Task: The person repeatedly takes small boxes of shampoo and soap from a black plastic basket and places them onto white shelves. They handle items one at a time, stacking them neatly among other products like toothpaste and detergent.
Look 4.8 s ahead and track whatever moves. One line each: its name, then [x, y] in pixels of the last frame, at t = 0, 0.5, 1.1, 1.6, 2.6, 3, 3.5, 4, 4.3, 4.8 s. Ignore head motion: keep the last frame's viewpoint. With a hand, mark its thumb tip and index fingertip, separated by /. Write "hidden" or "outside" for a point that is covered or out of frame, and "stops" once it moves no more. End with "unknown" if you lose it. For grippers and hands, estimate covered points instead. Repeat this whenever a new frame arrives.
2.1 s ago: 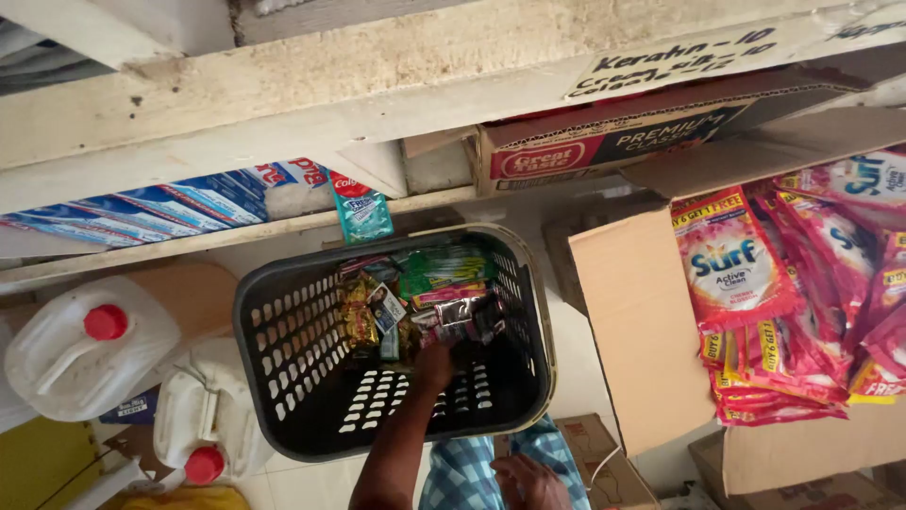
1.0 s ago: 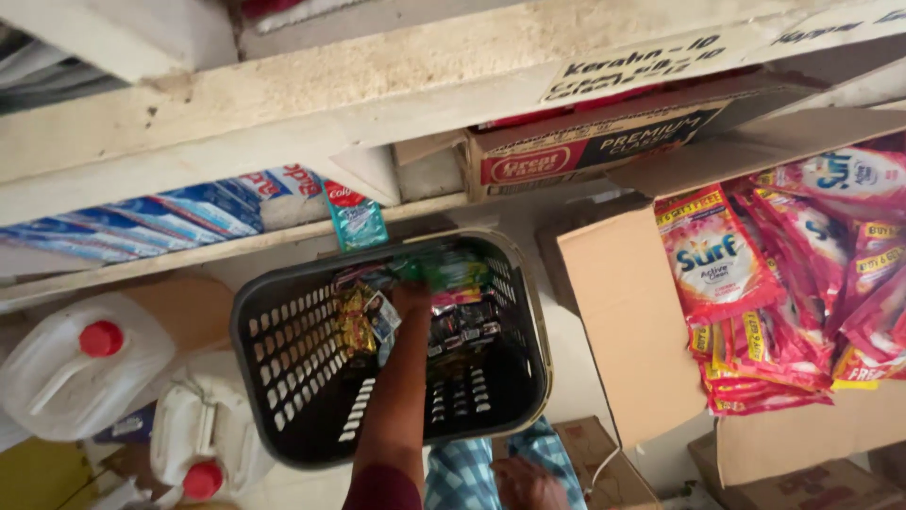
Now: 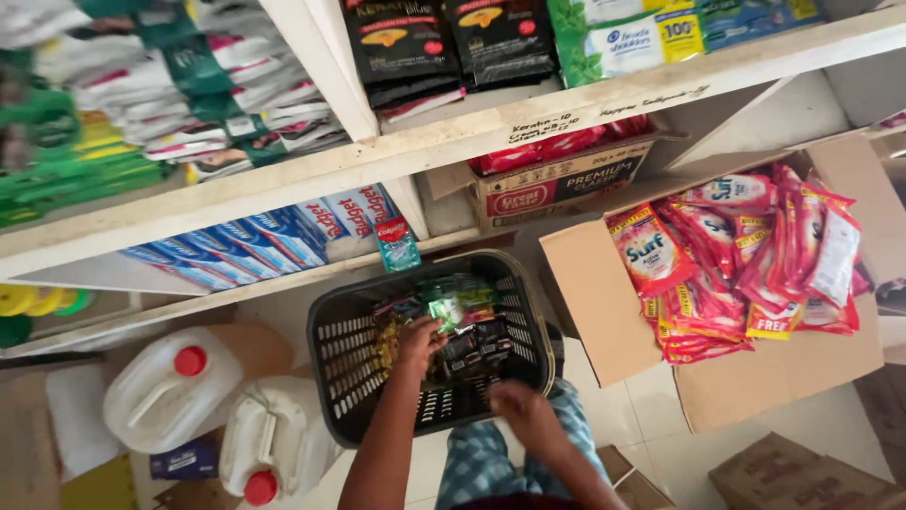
green Head & Shoulders sachet: [446, 313] [488, 308] [605, 29] [585, 27] [600, 35] stops
green Head & Shoulders sachet: hidden hidden hidden hidden hidden hidden hidden [431, 347] [438, 363] [516, 284]
left hand: [441, 318]/[438, 315] [446, 321]/[454, 310] [546, 52]/[521, 51] [538, 52]/[521, 47] [410, 338]/[412, 352] [415, 332]/[423, 336] [409, 330]/[414, 325] [427, 353]/[425, 353] [411, 376]/[408, 378] [462, 311]/[463, 317]
right hand: [493, 405]/[493, 391] [529, 316]/[521, 315] [677, 28]/[686, 41] [641, 22]/[660, 32] [494, 410]/[486, 402] [492, 426]/[489, 424] [485, 408]/[482, 401] [476, 351]/[470, 359] [466, 352]/[464, 350] [578, 278]/[578, 282]

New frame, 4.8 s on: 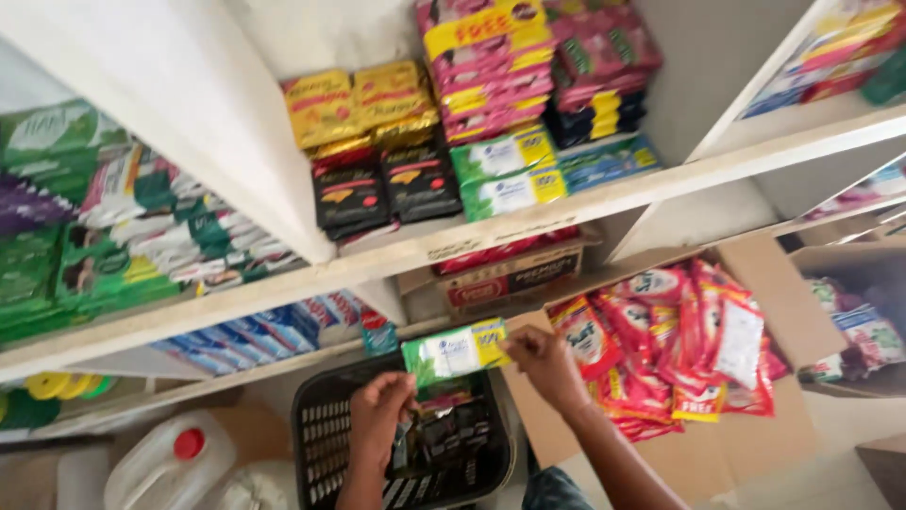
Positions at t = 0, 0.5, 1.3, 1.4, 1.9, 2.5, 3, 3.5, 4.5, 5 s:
green Head & Shoulders sachet: [456, 353] [513, 204] stops
green Head & Shoulders sachet: hidden hidden hidden hidden hidden hidden [410, 396] [424, 423] [484, 260] [502, 178]
left hand: [409, 379]/[413, 384] [468, 229]/[466, 241] [471, 217]/[461, 228] [469, 218]/[456, 232] [404, 371]/[402, 383] [427, 399]/[416, 414] [417, 392]/[416, 395] [416, 437]/[414, 433] [434, 283]/[436, 277] [463, 197]/[449, 193]
right hand: [504, 346]/[507, 350] [564, 195]/[575, 198] [559, 188]/[572, 189] [565, 188]/[575, 186] [492, 362]/[489, 350] [462, 474]/[458, 470] [465, 471]/[462, 466] [451, 422]/[444, 433] [541, 253]/[544, 249] [547, 168]/[555, 164]

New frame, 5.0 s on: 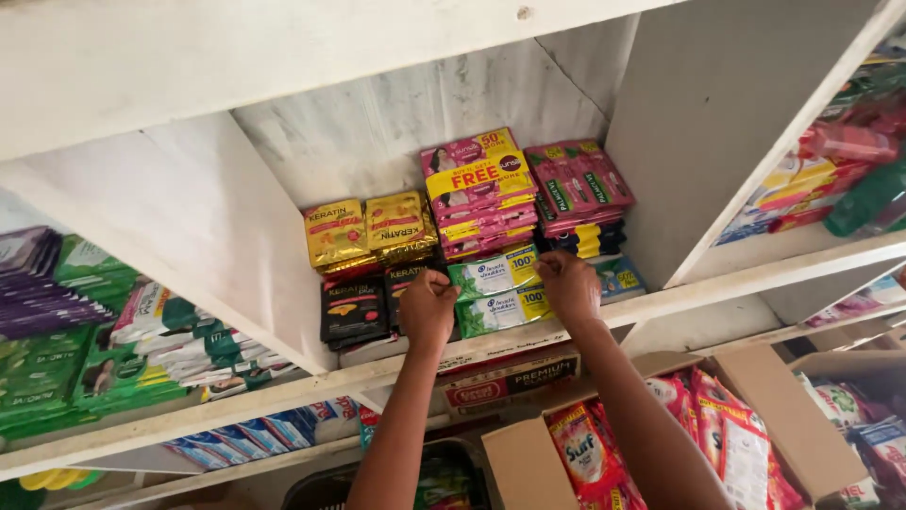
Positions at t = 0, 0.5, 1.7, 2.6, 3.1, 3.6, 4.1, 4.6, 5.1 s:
pink and white Pantene sachet: hidden hidden hidden [449, 498] [449, 498] [447, 494] outside outside [486, 478]
left hand: [457, 288]/[444, 285] [455, 288]/[445, 285] outside [418, 505]/[416, 509] [433, 497]/[423, 488] [432, 491]/[432, 488] outside outside [440, 475]/[446, 466]
right hand: [536, 264]/[544, 259] [531, 264]/[540, 259] outside outside outside outside outside outside [525, 501]/[524, 500]

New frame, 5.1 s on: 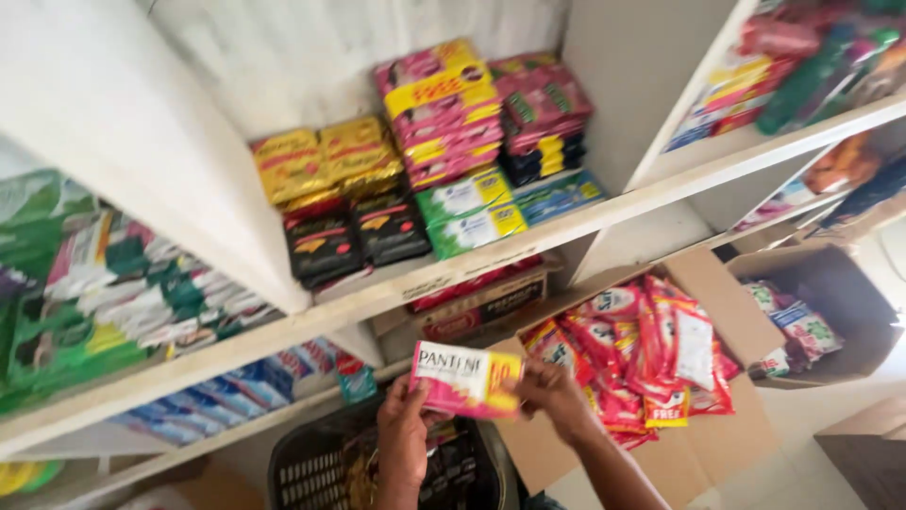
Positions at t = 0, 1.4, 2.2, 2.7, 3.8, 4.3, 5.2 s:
pink and white Pantene sachet: [467, 380] [542, 199] [571, 203] stops
pink and white Pantene sachet: hidden hidden hidden hidden [435, 443] [426, 444] [383, 505]
left hand: [424, 381]/[429, 375] [577, 225]/[560, 228] [437, 468]/[433, 480] [390, 475]/[395, 482] [403, 443]/[401, 455] [398, 445]/[406, 447] outside
right hand: [505, 390]/[504, 392] [575, 200]/[576, 202] [487, 450]/[480, 441] outside outside outside [429, 492]/[426, 486]

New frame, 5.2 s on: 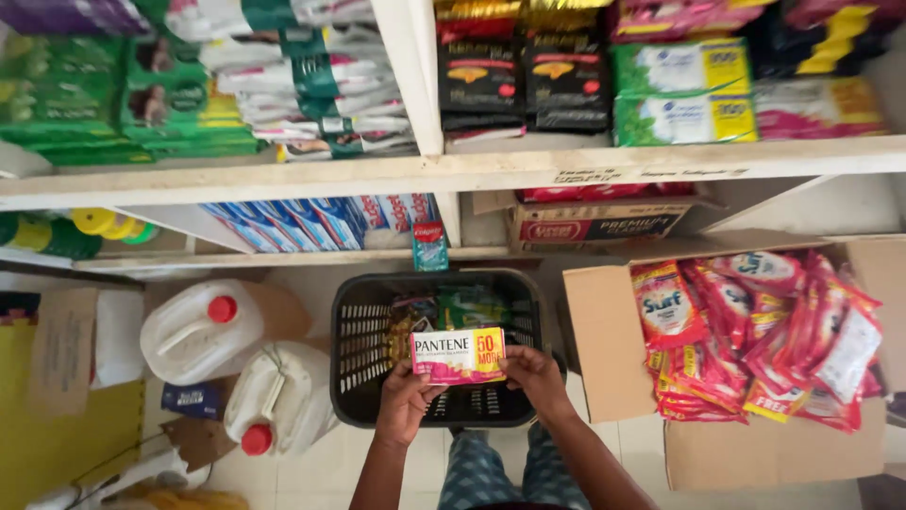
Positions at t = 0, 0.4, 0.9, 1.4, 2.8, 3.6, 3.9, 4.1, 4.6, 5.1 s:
pink and white Pantene sachet: [459, 356] [538, 321] [807, 102] [809, 83] hidden hidden hidden hidden hidden [832, 102]
pink Head & Shoulders twin sachet: hidden hidden hidden hidden hidden hidden hidden [488, 321] [493, 322] [467, 363]
left hand: [423, 376]/[419, 365] [485, 328]/[489, 319] [742, 122]/[727, 112] [756, 87]/[752, 96] [456, 358]/[455, 359] [460, 318]/[453, 319] [463, 320]/[465, 323] [469, 322]/[468, 323] [483, 313]/[474, 323] [449, 366]/[450, 357]
right hand: [503, 360]/[500, 353] [597, 324]/[599, 327] [904, 91]/[891, 88] [882, 70]/[879, 64] [514, 403]/[508, 396] [514, 400]/[507, 387] [514, 400]/[508, 387] [514, 399]/[507, 385] [514, 400]/[508, 389] [517, 380]/[517, 371]

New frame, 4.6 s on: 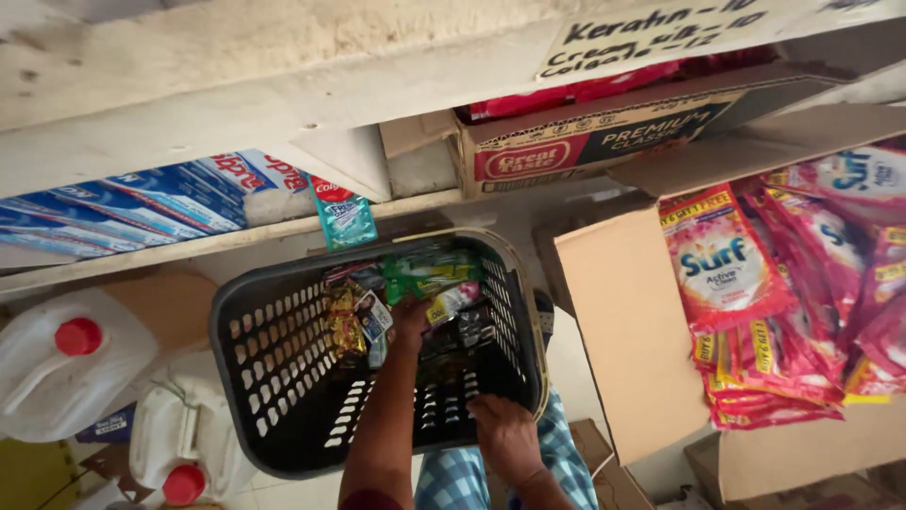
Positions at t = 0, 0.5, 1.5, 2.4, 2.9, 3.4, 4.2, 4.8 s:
pink Head & Shoulders twin sachet: [452, 302] [414, 379] [470, 479] [879, 398] [861, 375] outside outside outside
left hand: [438, 292]/[428, 305] [390, 387]/[392, 372] outside/[404, 461] [809, 368]/[783, 284] [796, 338]/[781, 243] [860, 404]/[858, 325] outside outside
right hand: [480, 421]/[471, 407] [482, 396]/[482, 381] [551, 427]/[532, 429] outside outside outside outside outside

